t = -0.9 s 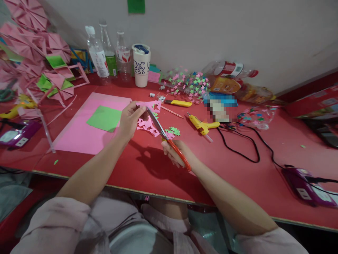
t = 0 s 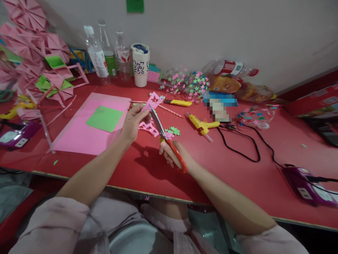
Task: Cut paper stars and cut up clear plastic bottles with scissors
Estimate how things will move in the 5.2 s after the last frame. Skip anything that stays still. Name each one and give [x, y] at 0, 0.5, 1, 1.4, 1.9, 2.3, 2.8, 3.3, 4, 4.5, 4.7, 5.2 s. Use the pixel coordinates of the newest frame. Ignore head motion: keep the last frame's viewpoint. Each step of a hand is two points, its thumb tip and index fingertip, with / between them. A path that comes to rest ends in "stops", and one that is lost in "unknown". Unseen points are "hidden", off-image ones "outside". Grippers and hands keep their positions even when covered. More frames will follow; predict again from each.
small pink paper piece: [152, 103] [152, 103] [154, 104] [146, 108] [144, 104] stops
left hand: [148, 110]/[147, 114] [149, 110]/[147, 114] [149, 112]/[148, 116] [143, 109]/[140, 111] [145, 107]/[144, 111] [143, 107]/[142, 112] [144, 108]/[141, 113] [145, 108]/[142, 113] stops

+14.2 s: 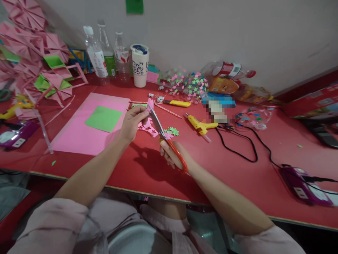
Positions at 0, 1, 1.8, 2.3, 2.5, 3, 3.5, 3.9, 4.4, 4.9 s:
red and yellow scissors: [166, 139] [167, 138] [188, 125] [199, 121] [198, 121] [193, 120] [184, 124] [184, 122] [187, 123] [187, 125]
clear plastic bottle with red and white label: [122, 59] [122, 59] [122, 59] [122, 59] [122, 59] [122, 59] [122, 59] [122, 59] [124, 55] [115, 77]
pile of pink paper scraps: [147, 126] [147, 126] [148, 125] [146, 119] stops
left hand: [148, 112]/[147, 117] [146, 111]/[145, 114] [144, 121]/[143, 124] [167, 139]/[166, 140] [166, 135]/[165, 133] [152, 129]/[149, 116] [151, 124]/[148, 114] [151, 102]/[152, 96] [133, 55]/[117, 40] [121, 58]/[118, 53]
right hand: [158, 139]/[163, 154] [159, 138]/[165, 151] [178, 123]/[177, 136] [187, 118]/[183, 130] [185, 118]/[182, 131] [180, 122]/[181, 132] [182, 132]/[186, 135] [186, 130]/[187, 129] [189, 131]/[190, 126] [187, 132]/[188, 129]

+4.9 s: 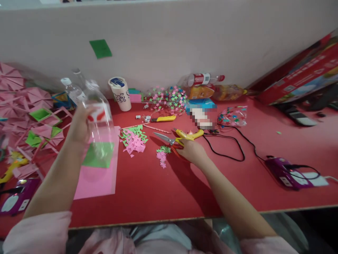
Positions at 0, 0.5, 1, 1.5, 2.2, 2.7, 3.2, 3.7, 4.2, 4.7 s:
red and yellow scissors: [174, 143] [161, 135] [159, 138] stops
clear plastic bottle with red and white label: [99, 121] [128, 157] [130, 159] [130, 161] [137, 159] [133, 160] [132, 162] [122, 145] [150, 159] [149, 151]
yellow and black utility knife: [164, 119] [164, 119] [164, 119] [159, 118] [155, 148] [154, 153] [155, 158] [164, 149] [160, 156] [162, 149]
left hand: [99, 108]/[96, 103] [128, 139]/[134, 140] [130, 140]/[137, 143] [130, 141]/[137, 142] [137, 148]/[141, 146] [133, 153]/[134, 144] [132, 158]/[139, 151] [129, 162]/[124, 145] [144, 169]/[152, 163] [150, 169]/[145, 148]
right hand: [177, 147]/[177, 143] [162, 137]/[163, 134] [164, 124]/[164, 121] [160, 120]/[158, 117] [154, 147]/[155, 150] [156, 152]/[156, 155] [154, 157]/[153, 159] [158, 153]/[160, 150] [155, 153]/[154, 152] [155, 149]/[159, 145]

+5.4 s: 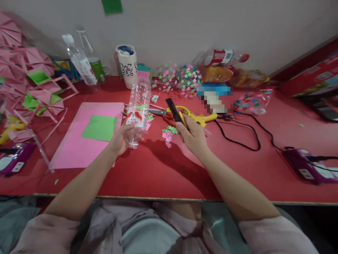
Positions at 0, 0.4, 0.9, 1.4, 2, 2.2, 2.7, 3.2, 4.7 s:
clear plastic bottle with red and white label: [138, 111] [142, 111] [141, 108] [140, 107] [139, 107] [138, 106] [137, 108] [144, 110] [168, 129]
yellow and black utility knife: [176, 116] [163, 133] [159, 136] [158, 138] [158, 138] [160, 136] [159, 136] [159, 136] [172, 131]
left hand: [137, 125]/[140, 125] [147, 138]/[141, 118] [147, 136]/[136, 115] [145, 137]/[134, 114] [145, 135]/[135, 114] [145, 134]/[135, 115] [140, 128]/[134, 116] [151, 138]/[138, 119] [154, 146]/[152, 122]
right hand: [174, 123]/[172, 123] [163, 137]/[160, 129] [160, 140]/[157, 129] [159, 142]/[157, 132] [160, 143]/[157, 132] [160, 141]/[158, 131] [160, 140]/[157, 131] [158, 141]/[157, 130] [166, 134]/[168, 135]

